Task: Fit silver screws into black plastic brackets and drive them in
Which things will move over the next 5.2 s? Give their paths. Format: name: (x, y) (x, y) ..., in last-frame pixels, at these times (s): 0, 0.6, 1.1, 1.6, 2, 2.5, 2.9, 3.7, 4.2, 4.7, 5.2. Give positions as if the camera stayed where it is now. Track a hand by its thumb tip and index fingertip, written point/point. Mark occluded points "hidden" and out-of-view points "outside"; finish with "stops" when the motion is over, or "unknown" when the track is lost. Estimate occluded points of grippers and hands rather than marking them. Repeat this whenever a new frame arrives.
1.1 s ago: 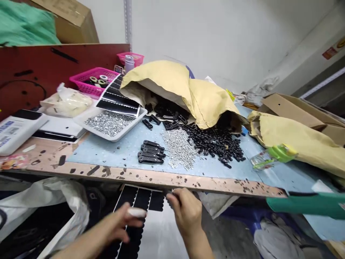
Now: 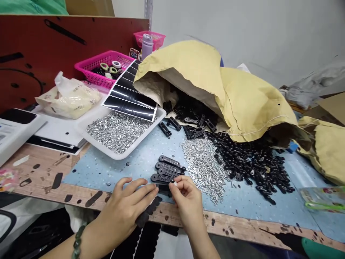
scalloped strip of black adhesive pads: (149, 211) (151, 209) (150, 207) (149, 205) (152, 204) (154, 189) (150, 198) (150, 198) (150, 199) (150, 192) (145, 192)
left hand: (139, 202)/(161, 190) (144, 196)/(163, 188) (143, 194)/(158, 180) (141, 195)/(162, 182) (141, 195)/(165, 182) (149, 185)/(164, 171) (145, 189)/(164, 176) (141, 191)/(165, 175) (143, 191)/(166, 174) (150, 184)/(168, 171) (146, 182)/(160, 169)
right hand: (170, 182)/(173, 194) (170, 184)/(173, 193) (171, 170)/(167, 156) (175, 175)/(173, 176) (171, 176)/(169, 178) (168, 189)/(162, 183) (174, 169)/(172, 171) (174, 169)/(173, 170) (174, 170)/(171, 173) (169, 178)/(170, 167) (174, 164)/(172, 166)

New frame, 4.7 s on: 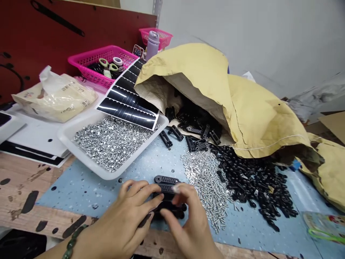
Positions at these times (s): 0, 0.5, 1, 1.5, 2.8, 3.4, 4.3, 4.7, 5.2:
bunch of assembled black brackets: (168, 197) (168, 197) (168, 197) (168, 197) (166, 203) (166, 206) (171, 203) (177, 215) (161, 202)
scalloped strip of black adhesive pads: (144, 221) (139, 219) (141, 218) hidden hidden hidden hidden (159, 201) (152, 199)
left hand: (146, 210)/(167, 194) (141, 205)/(159, 190) (142, 206)/(161, 189) (143, 204)/(166, 183) (159, 212)/(168, 176) (160, 213)/(178, 183) (166, 212)/(185, 187) (174, 232)/(181, 213) (158, 211)/(159, 174)
right hand: (169, 203)/(171, 190) (174, 185)/(172, 186) (171, 184)/(168, 186) (163, 201)/(158, 189) (177, 184)/(181, 170) (173, 208)/(173, 185) (182, 206)/(179, 187) (205, 230)/(191, 192) (175, 176)/(172, 188)

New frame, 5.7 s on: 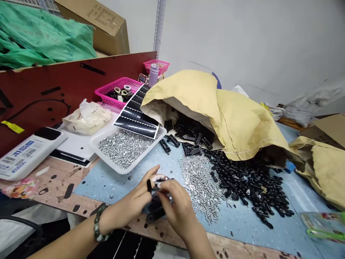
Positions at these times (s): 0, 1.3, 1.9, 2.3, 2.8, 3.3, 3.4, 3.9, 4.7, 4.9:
white sheet of black adhesive pads: (137, 247) (137, 247) (137, 247) (137, 247) (137, 247) outside outside outside outside outside
left hand: (149, 189)/(162, 169) (147, 241)/(159, 218) (149, 225)/(159, 209) (152, 222)/(162, 205) (128, 257)/(129, 234) outside outside outside outside/(170, 257) (147, 250)/(161, 234)
right hand: (164, 193)/(157, 189) (166, 212)/(169, 203) (169, 200)/(168, 204) (168, 199)/(168, 201) outside outside outside outside outside/(170, 239) outside/(166, 227)

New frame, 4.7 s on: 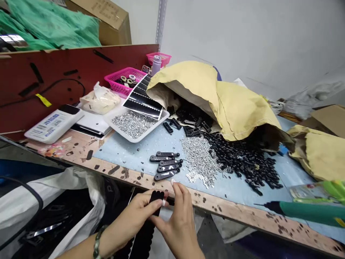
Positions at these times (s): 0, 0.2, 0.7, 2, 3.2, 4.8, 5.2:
long scalloped strip of black adhesive pads: (149, 223) (147, 207) (150, 190) hidden hidden hidden hidden
left hand: (165, 200)/(173, 197) (156, 190)/(166, 182) (150, 171)/(163, 163) (144, 162)/(154, 152) (152, 160)/(161, 144) (162, 171)/(169, 151) (158, 174)/(163, 159)
right hand: (157, 210)/(173, 185) (164, 202)/(170, 175) (176, 160)/(175, 160) (166, 155)/(163, 155) (170, 154)/(168, 154) (165, 168)/(165, 152) (172, 167)/(168, 156)

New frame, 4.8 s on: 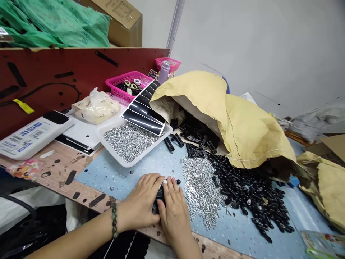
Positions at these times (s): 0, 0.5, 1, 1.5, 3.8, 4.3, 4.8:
bunch of assembled black brackets: (160, 196) (159, 204) hidden hidden hidden hidden hidden
left hand: (156, 207)/(168, 180) (151, 214)/(160, 194) unknown
right hand: (161, 200)/(163, 180) (170, 206)/(166, 188) (181, 156)/(182, 147) (202, 138)/(198, 137) unknown

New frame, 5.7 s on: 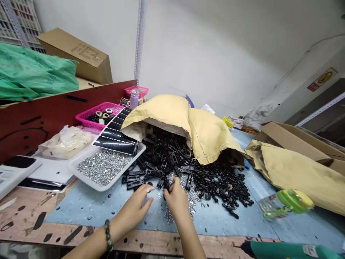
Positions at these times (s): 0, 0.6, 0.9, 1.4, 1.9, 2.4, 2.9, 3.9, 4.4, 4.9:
black plastic bracket: hidden (157, 201) (157, 201) (149, 209) (147, 211) (136, 193) (136, 193) (147, 210) stops
black plastic bracket: hidden hidden hidden hidden hidden hidden hidden hidden (164, 189) (156, 188)
small black ball-end piece: hidden hidden (183, 191) (162, 202) (157, 210) (148, 188) (149, 190) (154, 214) stops
left hand: (156, 200)/(161, 193) (164, 201)/(159, 207) (160, 204)/(159, 210) (155, 213)/(157, 205) (150, 209)/(148, 216) (142, 193)/(145, 190) (142, 193)/(145, 191) (147, 213)/(154, 205) (166, 190)/(167, 192) (160, 189)/(161, 183)
right hand: (168, 190)/(171, 180) (206, 185)/(204, 184) (186, 191)/(185, 183) (158, 203)/(160, 201) (162, 211)/(162, 212) (159, 207)/(157, 206) (152, 206)/(150, 208) (171, 189)/(177, 185) (197, 193)/(197, 190) (198, 186)/(196, 185)

